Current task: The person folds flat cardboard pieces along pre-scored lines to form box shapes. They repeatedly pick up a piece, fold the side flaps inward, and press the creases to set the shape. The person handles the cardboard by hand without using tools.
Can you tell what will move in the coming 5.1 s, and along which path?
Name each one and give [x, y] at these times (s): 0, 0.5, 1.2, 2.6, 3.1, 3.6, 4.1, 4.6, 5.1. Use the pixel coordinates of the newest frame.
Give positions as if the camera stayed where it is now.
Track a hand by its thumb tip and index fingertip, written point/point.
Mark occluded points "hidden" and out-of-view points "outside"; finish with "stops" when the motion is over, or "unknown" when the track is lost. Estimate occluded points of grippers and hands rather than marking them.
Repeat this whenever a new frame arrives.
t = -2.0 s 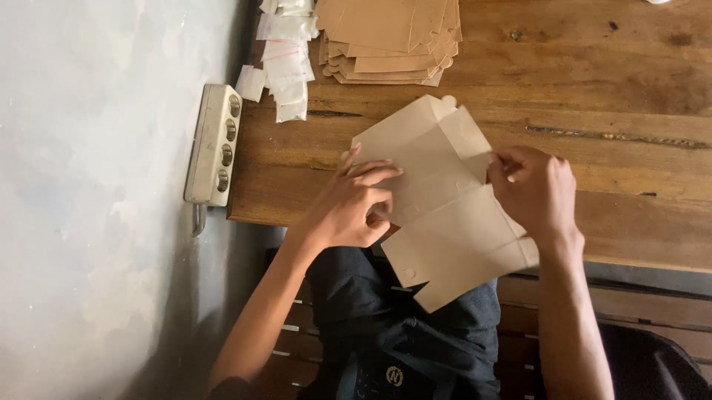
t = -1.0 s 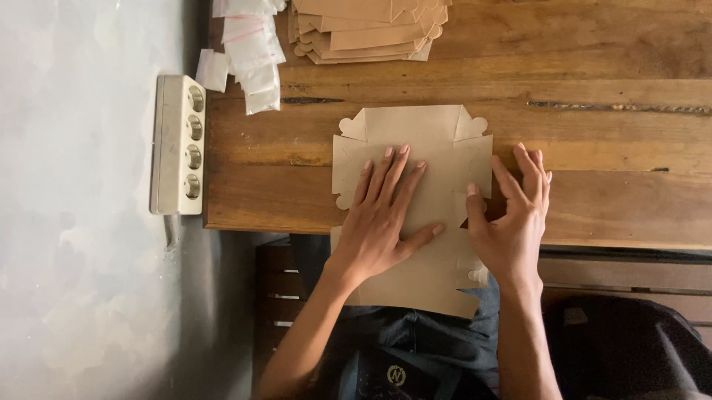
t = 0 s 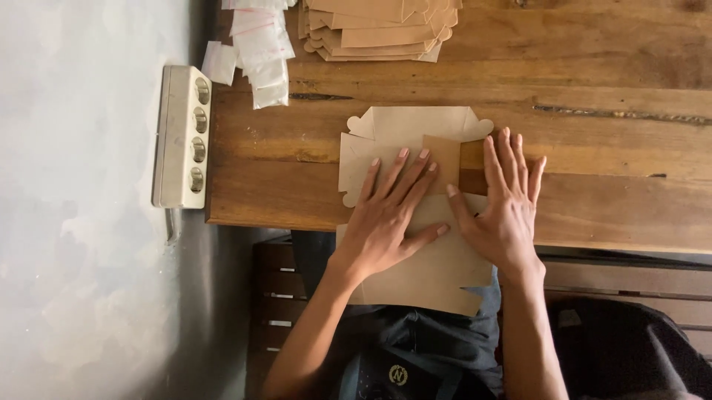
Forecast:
flat brown cardboard box blank: [415, 208] [417, 211] [415, 204] [414, 208] [414, 206] [416, 206] [414, 206] [412, 213] [404, 218]
left hand: [449, 232]/[435, 167] [449, 234]/[434, 168] [438, 195]/[435, 172] [440, 196]/[435, 174] [440, 194]/[435, 171] [440, 193]/[435, 170] [436, 195]/[434, 168] [356, 181]/[340, 156] [380, 204]/[369, 166]
right hand: [451, 186]/[489, 136] [451, 164]/[497, 115] [452, 182]/[499, 129] [452, 187]/[498, 136] [449, 148]/[495, 103] [454, 187]/[488, 133] [456, 154]/[479, 115] [432, 187]/[442, 138] [417, 180]/[429, 130]

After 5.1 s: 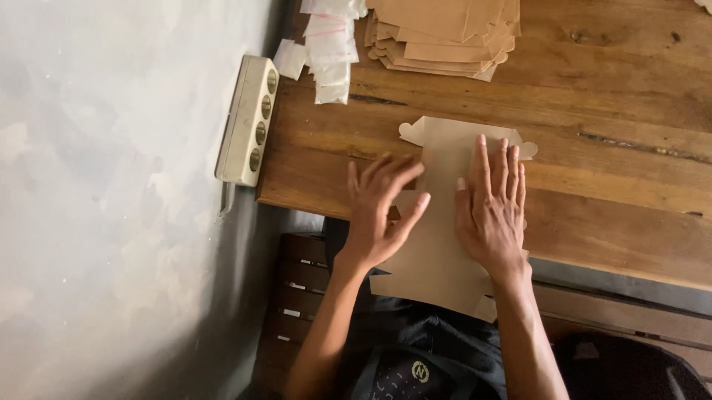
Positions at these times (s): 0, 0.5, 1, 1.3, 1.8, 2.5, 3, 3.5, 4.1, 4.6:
left hand: [429, 199]/[423, 164] [421, 188]/[401, 155] [430, 151]/[381, 123] [430, 156]/[384, 124] [429, 175]/[388, 137] [427, 170]/[395, 131] [426, 173]/[394, 136] [427, 152]/[398, 117] [427, 180]/[396, 139] [427, 156]/[396, 119]
right hand: [462, 184]/[480, 139] [442, 188]/[451, 148] stops

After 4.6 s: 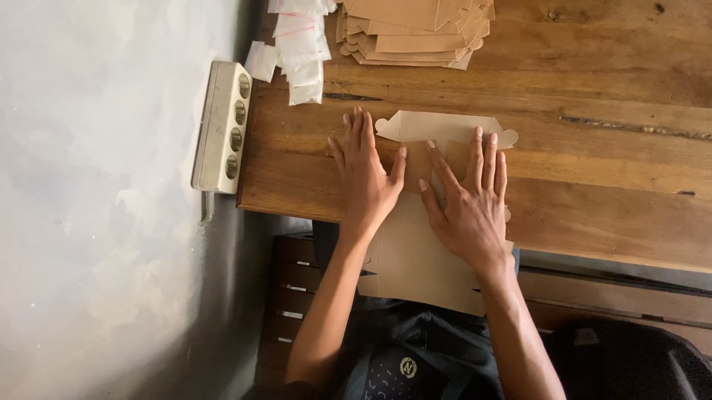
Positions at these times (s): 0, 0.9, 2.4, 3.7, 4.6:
left hand: [405, 151]/[369, 115] [405, 153]/[372, 112] [403, 151]/[375, 110] [352, 183]/[354, 147] [413, 188]/[373, 135]
right hand: [421, 181]/[429, 143] [420, 181]/[438, 142] [419, 182]/[438, 143] [444, 263]/[450, 255] [484, 173]/[489, 172]

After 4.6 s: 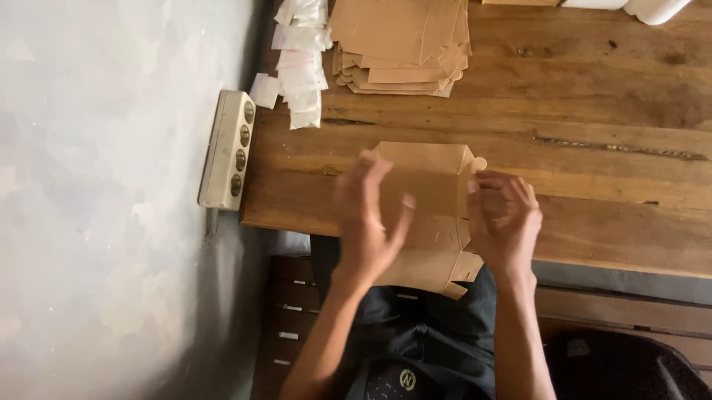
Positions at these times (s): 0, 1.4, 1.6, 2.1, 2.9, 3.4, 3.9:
left hand: [407, 198]/[371, 151] [437, 214]/[437, 176] stops
right hand: [471, 184]/[476, 183] [453, 179]/[483, 146] [453, 170]/[485, 136] [450, 210]/[478, 171] [452, 175]/[481, 139] [446, 201]/[474, 160] [448, 174]/[472, 141]

